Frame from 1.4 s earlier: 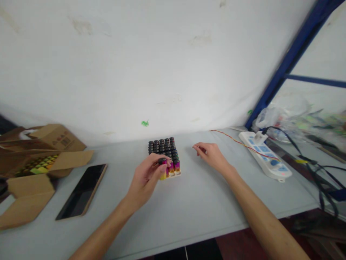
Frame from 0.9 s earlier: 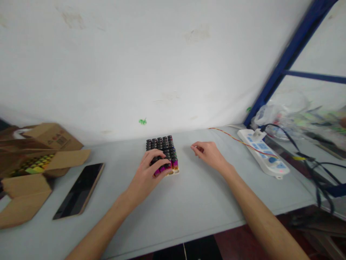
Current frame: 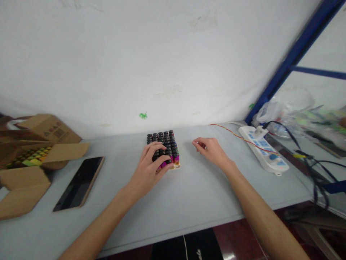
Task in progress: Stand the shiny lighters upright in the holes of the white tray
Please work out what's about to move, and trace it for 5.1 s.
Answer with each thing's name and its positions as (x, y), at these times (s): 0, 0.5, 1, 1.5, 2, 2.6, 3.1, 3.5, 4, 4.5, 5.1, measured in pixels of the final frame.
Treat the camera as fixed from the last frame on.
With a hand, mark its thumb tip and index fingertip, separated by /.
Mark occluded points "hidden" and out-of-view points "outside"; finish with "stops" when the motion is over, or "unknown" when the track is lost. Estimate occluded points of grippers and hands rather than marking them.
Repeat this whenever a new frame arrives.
magenta and gold lighter: (163, 164) (164, 164) (164, 164) (165, 164) (171, 161) stops
white tray of mixed lighters: (161, 138) (161, 138) (161, 138) (162, 138) (168, 136) stops
left hand: (170, 163)/(172, 160) (152, 154)/(153, 143) (143, 139)/(146, 137) (149, 136)/(153, 136) (154, 132)/(158, 133) (154, 135)/(157, 133) (154, 135)/(158, 134) (155, 135)/(158, 134) (142, 135)/(148, 133) (147, 137)/(150, 139) (150, 137)/(156, 137)
right hand: (193, 143)/(192, 146) (191, 142)/(197, 151) (177, 135)/(174, 129) (178, 132)/(171, 131) (184, 130)/(175, 128) (185, 130)/(176, 128) (184, 130)/(176, 128) (185, 130)/(176, 129) (194, 126)/(185, 126) (191, 128)/(183, 129) (188, 128)/(179, 130)

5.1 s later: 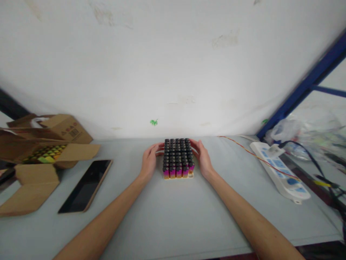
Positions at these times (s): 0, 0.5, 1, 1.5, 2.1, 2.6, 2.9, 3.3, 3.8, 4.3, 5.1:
tray of magenta lighters: (178, 164) (178, 164) (178, 164) (178, 164) (179, 165) (174, 164) (150, 159) (143, 157) stops
white tray of mixed lighters: (177, 144) (177, 144) (177, 144) (177, 147) (199, 148) (202, 150) (200, 156) (194, 164) (192, 161) (191, 163) (194, 159)
bunch of blue and gold lighters: hidden hidden hidden hidden (198, 151) (202, 153) (201, 159) (195, 168) (192, 167) (192, 167) (196, 158)
left hand: (160, 145)/(165, 145) (158, 145)/(161, 146) (158, 144)/(163, 145) (153, 148)/(154, 138) (180, 173)/(178, 150) (176, 174)/(176, 149) (153, 167)/(148, 143) (140, 160)/(130, 135) (182, 185)/(171, 158) (198, 179)/(175, 149) (202, 170)/(186, 143)
right hand: (199, 140)/(188, 140) (201, 139)/(192, 139) (193, 138)/(189, 133) (160, 148)/(164, 141) (187, 139)/(190, 138) (191, 141)/(193, 140) (187, 147)/(190, 145) (183, 150)/(183, 142) (179, 167)/(185, 148) (178, 158)/(186, 148) (184, 140)/(184, 139)

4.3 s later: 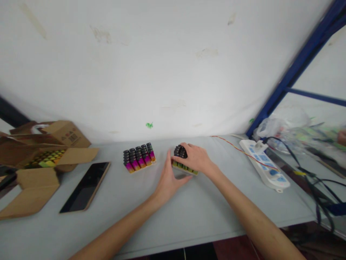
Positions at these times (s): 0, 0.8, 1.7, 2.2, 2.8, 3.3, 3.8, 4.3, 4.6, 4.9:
bunch of blue and gold lighters: (185, 165) (189, 158) (190, 158) (186, 157) (189, 158) (193, 158) (198, 154) (209, 150) (209, 157) (210, 160)
left hand: (191, 176)/(170, 149) (194, 167)/(179, 143) (189, 176)/(182, 145) (189, 175)/(183, 146) stops
right hand: (172, 157)/(180, 147) (177, 141)/(178, 139) (187, 146)/(181, 148) (184, 148)/(181, 149) (187, 149)/(183, 149) (191, 148)/(187, 147) (193, 148)/(190, 147) (208, 141)/(206, 147) (204, 145)/(206, 154) (204, 146)/(204, 153)

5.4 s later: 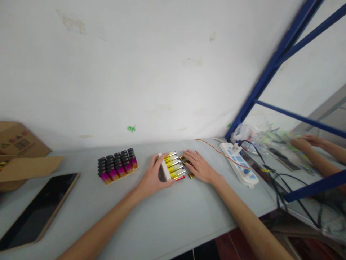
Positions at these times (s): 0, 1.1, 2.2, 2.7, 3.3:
bunch of yellow and silver lighters: (174, 164) (175, 165) (178, 164) (198, 158) (193, 156)
right hand: (186, 164)/(180, 156) (169, 159)/(166, 157) (174, 154)/(175, 156) (194, 147)/(196, 150) (189, 145)/(193, 151)

